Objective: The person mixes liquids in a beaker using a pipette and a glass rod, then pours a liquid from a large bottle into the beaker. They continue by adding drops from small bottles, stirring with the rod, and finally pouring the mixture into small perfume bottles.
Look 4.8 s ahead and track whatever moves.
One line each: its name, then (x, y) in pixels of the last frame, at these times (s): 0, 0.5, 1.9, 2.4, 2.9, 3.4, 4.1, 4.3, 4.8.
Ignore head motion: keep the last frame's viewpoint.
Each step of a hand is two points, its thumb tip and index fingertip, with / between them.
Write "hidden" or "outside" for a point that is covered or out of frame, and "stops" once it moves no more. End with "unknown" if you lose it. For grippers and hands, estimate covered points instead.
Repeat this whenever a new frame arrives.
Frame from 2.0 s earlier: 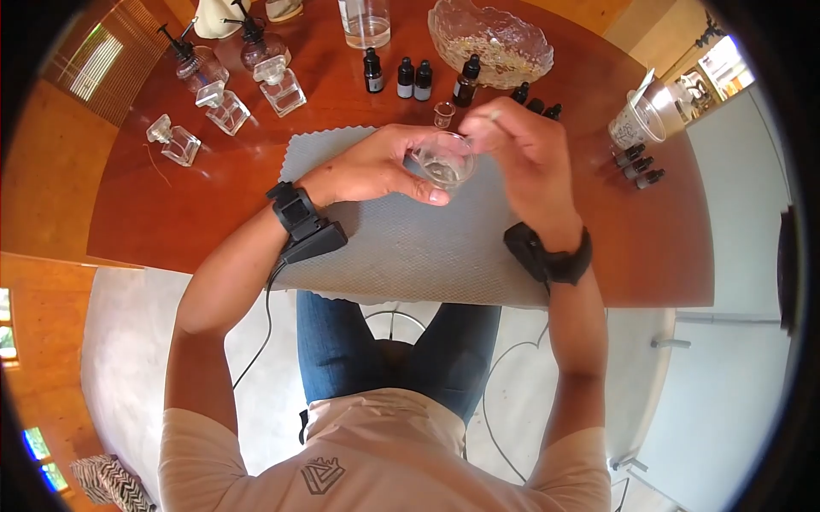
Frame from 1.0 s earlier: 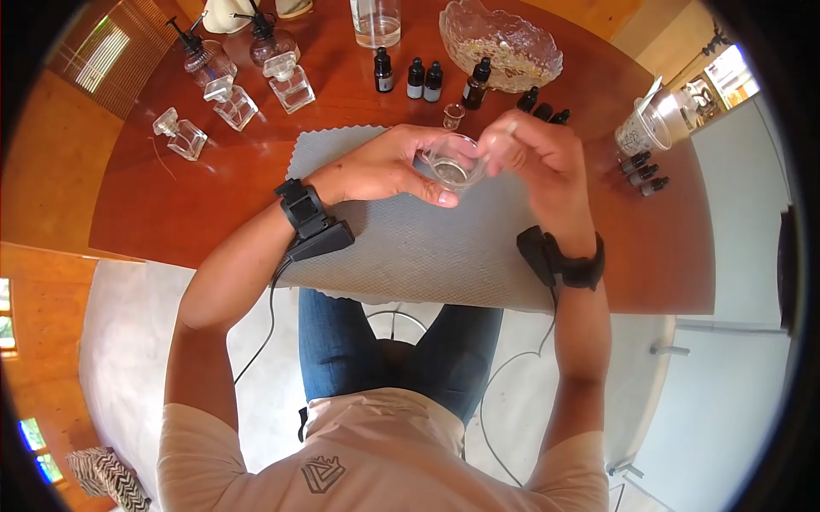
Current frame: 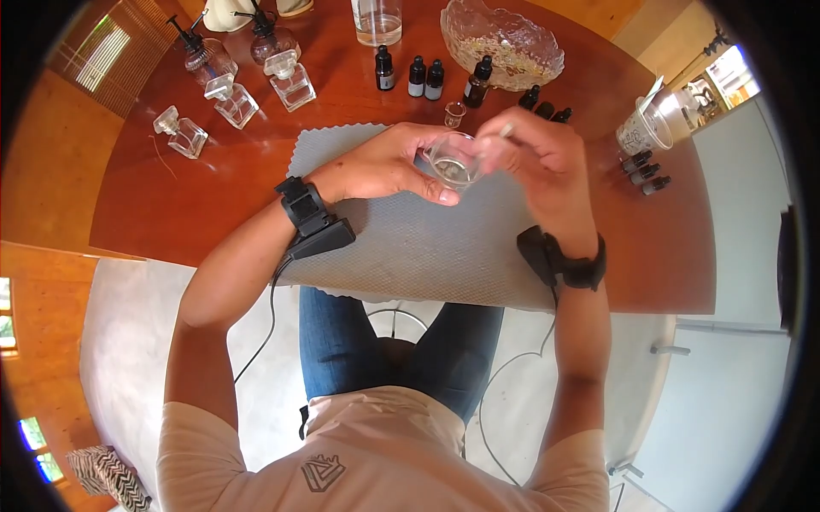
glass stirring rod: (478, 154) (470, 145) (470, 150) (485, 155) (466, 147) (468, 158) (458, 155) (474, 151) (463, 147)
right hand: (484, 143)/(483, 147) (481, 134)/(482, 135) (474, 137)/(468, 145) (498, 147)/(489, 152) (478, 136)/(469, 138) (476, 152)/(471, 158) (460, 151)/(461, 156) (490, 141)/(487, 150) (474, 135)/(469, 139)

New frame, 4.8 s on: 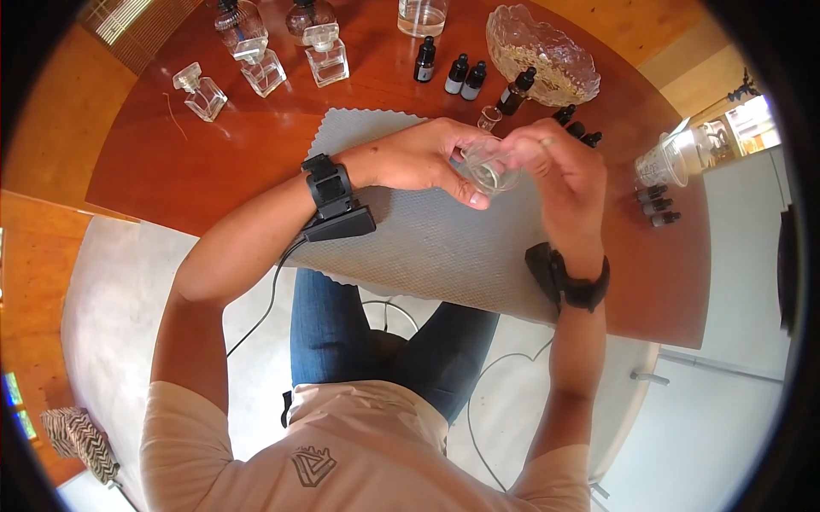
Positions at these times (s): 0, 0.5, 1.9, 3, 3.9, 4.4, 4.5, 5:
right hand: (521, 144)/(513, 147) (532, 158)/(523, 165) (521, 161)/(513, 166) (510, 157)/(502, 166) (538, 155)/(529, 163) (519, 145)/(508, 155) (539, 139)/(531, 149) (512, 157)/(506, 164)

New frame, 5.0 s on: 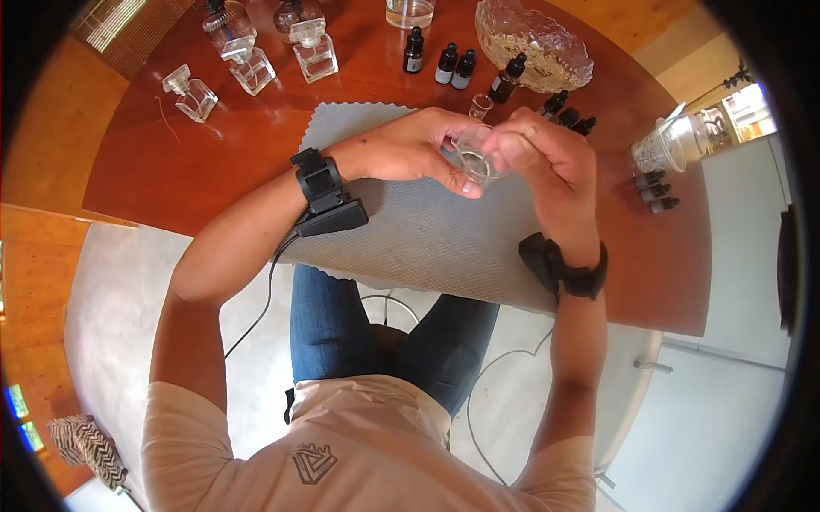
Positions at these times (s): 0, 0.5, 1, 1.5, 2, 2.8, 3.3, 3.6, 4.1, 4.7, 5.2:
glass stirring rod: (495, 151) (510, 146) (495, 149) (514, 146) (498, 143) (517, 146) (503, 144) (498, 147) (515, 142) (500, 148) (520, 149)
right hand: (502, 143)/(497, 150) (530, 132)/(519, 137) (499, 141)/(494, 148) (533, 129)/(524, 137) (507, 131)/(497, 140) (532, 132)/(522, 136) (502, 134)/(497, 137) (501, 139)/(496, 143) (528, 126)/(520, 131) (501, 140)/(496, 149) (532, 130)/(519, 140)

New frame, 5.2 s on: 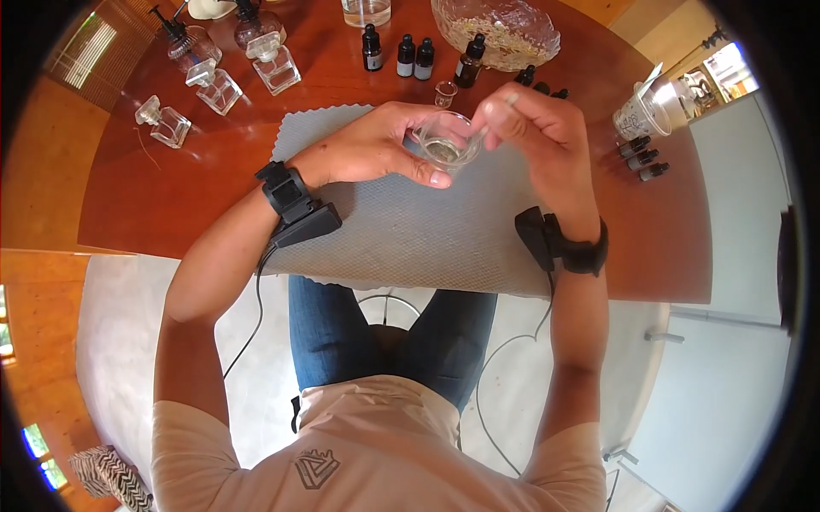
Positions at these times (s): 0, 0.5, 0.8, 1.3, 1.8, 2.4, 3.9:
glass stirring rod: (479, 131) (462, 122) (461, 127) (478, 134) (464, 121) (461, 129) (481, 121)
right hand: (488, 108)/(479, 121) (467, 106)/(462, 119) (458, 115)/(454, 125) (482, 113)/(476, 124) (476, 104)/(467, 115) (466, 113)/(460, 121) (489, 96)/(491, 111)

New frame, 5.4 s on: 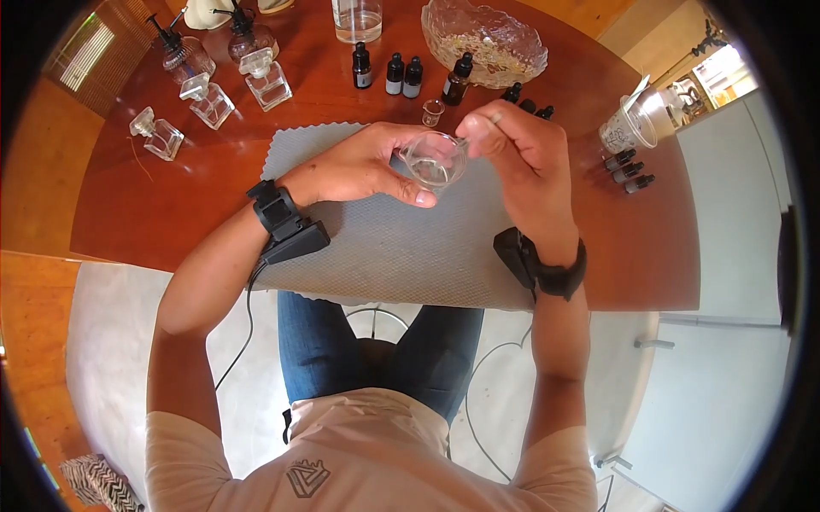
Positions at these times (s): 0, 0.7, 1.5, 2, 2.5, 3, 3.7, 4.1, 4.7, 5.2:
glass stirring rod: (460, 142) (460, 149) (501, 126) (493, 123) (511, 124) (527, 120) (522, 124) (636, 251) (608, 265) (606, 261)
right hand: (469, 123)/(470, 134) (462, 134)/(461, 143) (531, 95)/(506, 118) (557, 83)/(523, 102) (560, 85)/(533, 103) (546, 94)/(535, 103) (600, 92)/(583, 98) (655, 188)/(646, 204) (599, 222)/(605, 235) (600, 229)/(615, 241)

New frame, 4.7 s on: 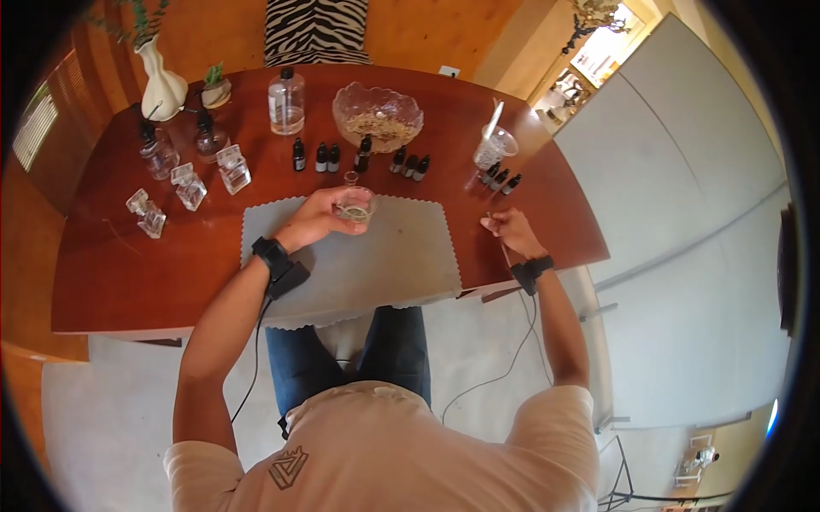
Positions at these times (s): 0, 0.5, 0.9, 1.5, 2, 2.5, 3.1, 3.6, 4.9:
left hand: (362, 229)/(370, 199) (364, 230)/(369, 198) (364, 232)/(369, 198) (361, 232)/(360, 177) (294, 271)/(283, 240) (290, 272)/(282, 253) (286, 272)/(282, 255) (285, 278)/(281, 260) (136, 203)/(130, 185)
right hand: (484, 221)/(493, 229) (485, 225)/(499, 229) (492, 218)/(504, 225) (417, 240)/(415, 251) (427, 245)/(422, 254) (428, 244)/(425, 251) (427, 243)/(427, 252) (411, 246)/(417, 253) (414, 250)/(418, 256)

